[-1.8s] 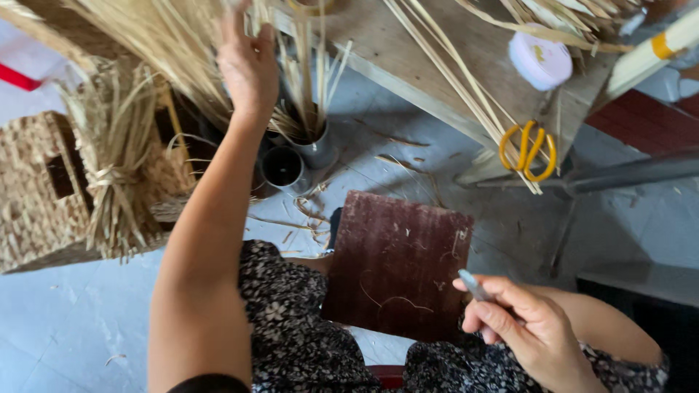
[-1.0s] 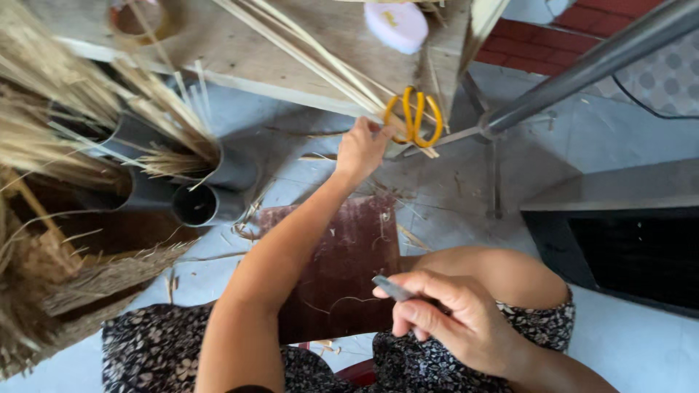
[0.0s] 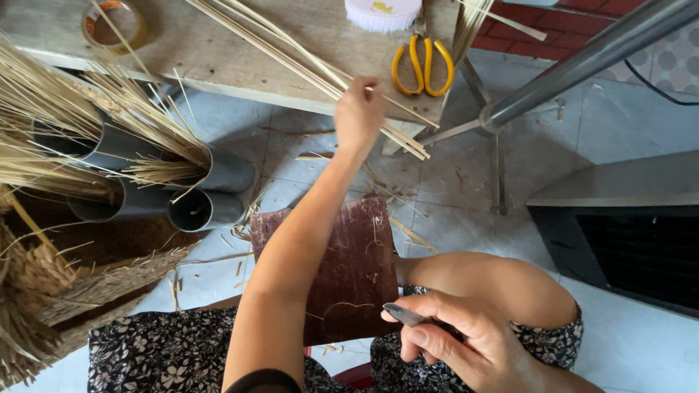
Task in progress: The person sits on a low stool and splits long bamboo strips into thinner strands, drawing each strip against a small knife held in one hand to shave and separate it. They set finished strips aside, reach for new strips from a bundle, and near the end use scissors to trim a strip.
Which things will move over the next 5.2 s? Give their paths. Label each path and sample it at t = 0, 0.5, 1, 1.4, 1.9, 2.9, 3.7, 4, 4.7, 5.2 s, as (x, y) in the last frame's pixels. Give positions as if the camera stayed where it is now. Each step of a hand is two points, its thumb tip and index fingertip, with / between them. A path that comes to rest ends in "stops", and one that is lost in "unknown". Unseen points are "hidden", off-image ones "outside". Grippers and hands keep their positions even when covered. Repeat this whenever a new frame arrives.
small black-handled knife: (428, 324) (424, 325) (427, 327) (421, 331) (421, 332) (417, 357) outside outside outside outside
long bamboo strip: hidden hidden hidden (301, 75) (304, 84) (286, 87) outside outside outside outside
left hand: (376, 86)/(374, 81) (343, 68)/(324, 71) (334, 66)/(334, 76) (322, 82)/(319, 83) (317, 86)/(298, 90) (299, 92)/(301, 94) outside outside outside outside
right hand: (418, 335)/(394, 313) (412, 336)/(387, 316) (415, 336)/(390, 313) (408, 340)/(385, 317) (410, 340)/(388, 322) (412, 372)/(388, 347) outside outside outside outside

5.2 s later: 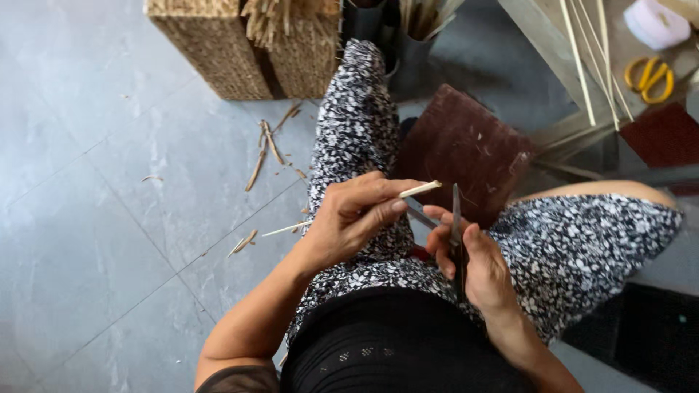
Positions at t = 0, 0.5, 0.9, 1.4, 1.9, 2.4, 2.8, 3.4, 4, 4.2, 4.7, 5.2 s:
small black-handled knife: (458, 242) (451, 256) (444, 267) (441, 277) (441, 282) (443, 284) (442, 284) (445, 289) (447, 291) (448, 292) (464, 286) (455, 281)
long bamboo strip: (355, 209) (350, 218) (349, 221) (339, 207) (337, 207) (339, 208) (331, 211) (342, 215) (339, 221) (345, 225) (348, 231) (332, 231)
left hand: (405, 205)/(421, 182) (409, 228)/(421, 214) (407, 233)/(414, 225) (403, 242)/(408, 230) (404, 248)/(406, 237) (405, 251)/(407, 240) (411, 254)/(412, 243) (416, 260)/(418, 251) (418, 264)/(419, 256) (423, 271)/(421, 262) (410, 263)/(412, 256) (406, 259)/(405, 251)
right hand: (475, 226)/(432, 211) (454, 256)/(434, 213) (460, 254)/(426, 222) (451, 263)/(420, 233) (451, 268)/(419, 241) (451, 271)/(419, 246) (452, 273)/(426, 249) (461, 282)/(432, 255) (457, 283)/(431, 258) (463, 285)/(439, 267) (480, 278)/(454, 267) (470, 270)/(444, 260)

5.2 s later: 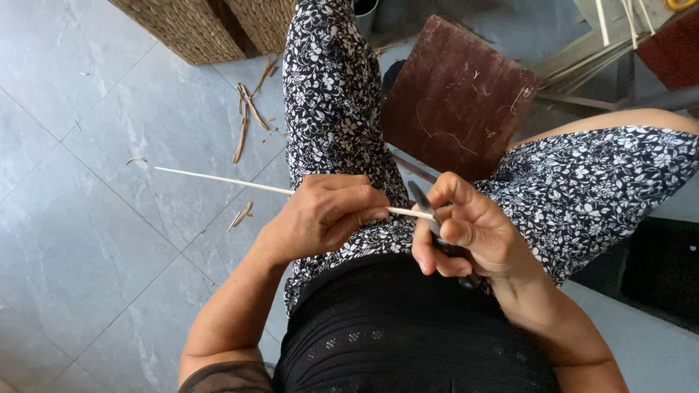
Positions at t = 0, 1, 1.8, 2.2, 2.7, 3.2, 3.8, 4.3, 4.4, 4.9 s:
small black-handled knife: (440, 235) (440, 213) (441, 191) (420, 196) (424, 193) (417, 188) (417, 188) (417, 190) (438, 183) (527, 145)
long bamboo strip: (297, 193) (315, 195) (309, 202) (302, 192) (302, 202) (311, 187) (328, 175) (349, 168) (389, 157) (518, 93)
left hand: (384, 216)/(382, 207) (394, 206)/(391, 199) (399, 187)/(397, 184) (398, 183)/(394, 181) (394, 180)/(391, 179) (394, 179)/(393, 175) (386, 180)/(387, 174) (395, 182)/(391, 171) (388, 172)/(382, 154) (424, 221)/(420, 204)
right hand: (456, 222)/(427, 213) (455, 194)/(434, 192) (444, 183)/(421, 181) (430, 185)/(410, 174) (425, 179)/(410, 167) (419, 177)/(403, 160) (425, 176)/(408, 162) (424, 177)/(407, 164) (451, 170)/(440, 153) (509, 156)/(518, 132)

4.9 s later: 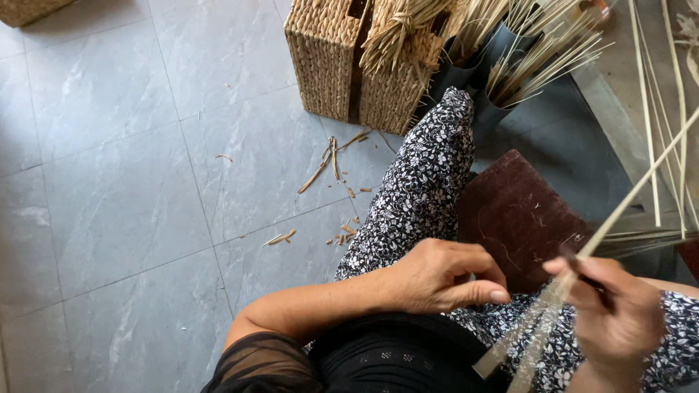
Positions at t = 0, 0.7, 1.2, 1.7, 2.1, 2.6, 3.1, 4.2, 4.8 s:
small black-handled knife: (593, 284) (516, 252) (601, 229) (533, 229) (573, 240) (559, 233) (563, 223) (588, 257) (612, 280)
long bamboo strip: (595, 240) (516, 233) (479, 249) (504, 226) (478, 252) (468, 246) (442, 259) (482, 248) (584, 255)
left hand: (505, 302)/(498, 290) (482, 262)/(474, 280) (418, 275)/(410, 287) (485, 241)/(490, 254) (449, 267)/(449, 272) (469, 254)/(470, 255) (471, 256)/(471, 263) (472, 252)/(474, 254) (453, 263)/(458, 258)
right hand: (575, 286)/(587, 270) (510, 243)/(519, 219) (595, 223)/(607, 206) (524, 227)/(546, 202) (564, 221)/(577, 200) (553, 223)/(554, 208) (555, 220)/(556, 205) (584, 229)/(576, 234) (621, 253)/(607, 251)

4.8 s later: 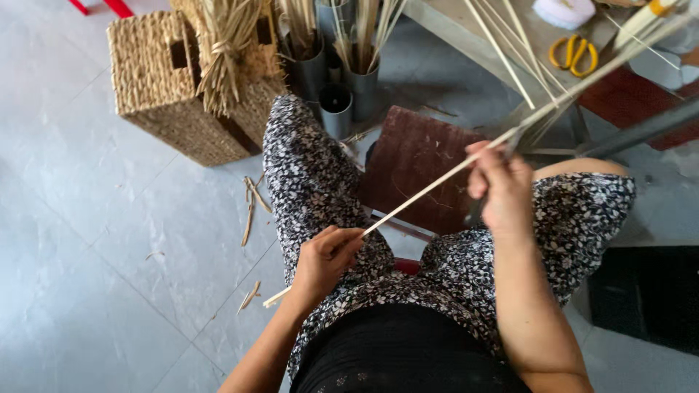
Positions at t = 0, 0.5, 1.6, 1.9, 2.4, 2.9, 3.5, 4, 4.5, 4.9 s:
small black-handled knife: (494, 177) (486, 150) (460, 109) (473, 106) (483, 105) (461, 127) (471, 109) (499, 87) (441, 184) (403, 246)
long bamboo strip: (459, 169) (477, 124) (448, 91) (459, 100) (466, 94) (452, 102) (461, 97) (476, 105) (205, 167) (66, 302)
thin split bamboo strand: hidden hidden (442, 98) (432, 84) (430, 86) (430, 91) (437, 82) (425, 85) stops
left hand: (360, 242)/(363, 234) (396, 203)/(398, 193) (424, 142)/(424, 144) (414, 129)/(418, 129) (414, 121)/(415, 120) (420, 120)/(422, 121) (425, 126)/(419, 113) (451, 193)/(477, 177) (250, 190)/(233, 169) (117, 281)/(95, 279)
right hand: (486, 150)/(478, 154) (477, 123)/(470, 132) (449, 90)/(447, 98) (463, 86)/(460, 91) (475, 83)/(476, 80) (447, 109)/(455, 110) (458, 91)/(455, 100) (496, 58)/(485, 69) (438, 151)/(417, 143) (401, 239)/(385, 230)

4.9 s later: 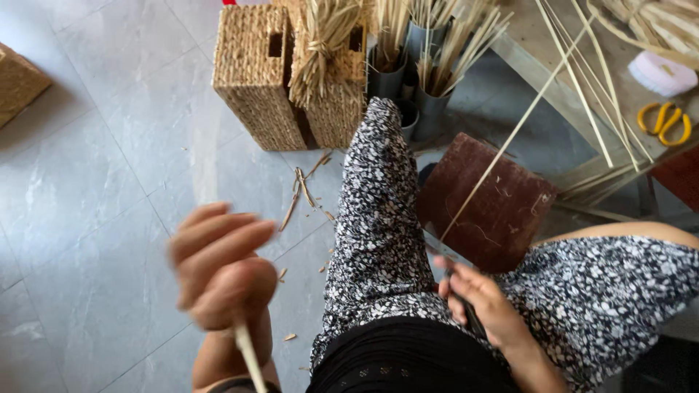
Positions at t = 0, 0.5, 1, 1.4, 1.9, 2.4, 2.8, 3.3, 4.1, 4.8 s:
small black-handled knife: (457, 284) (469, 276) (454, 271) (466, 272) (460, 281) (460, 283) (457, 288) (459, 290) stops
long bamboo strip: (224, 273) (331, 245) (375, 250) (376, 247) (373, 238) (371, 232) stops
left hand: (263, 265)/(248, 258) (406, 241)/(420, 222) (435, 250)/(436, 245) (433, 245)/(437, 240) (430, 251)/(432, 244) (430, 254)/(432, 245) (430, 259)/(428, 252) (430, 261)/(428, 253) (432, 262)/(428, 255) (435, 266)/(432, 259)
right hand: (458, 277)/(440, 262) (478, 266)/(458, 239) (464, 272)/(447, 236) (482, 270)/(453, 240) (479, 275)/(448, 248) (478, 276)/(447, 252) (475, 282)/(443, 259) (476, 285)/(446, 262) (475, 287)/(445, 264) (478, 291)/(449, 267)

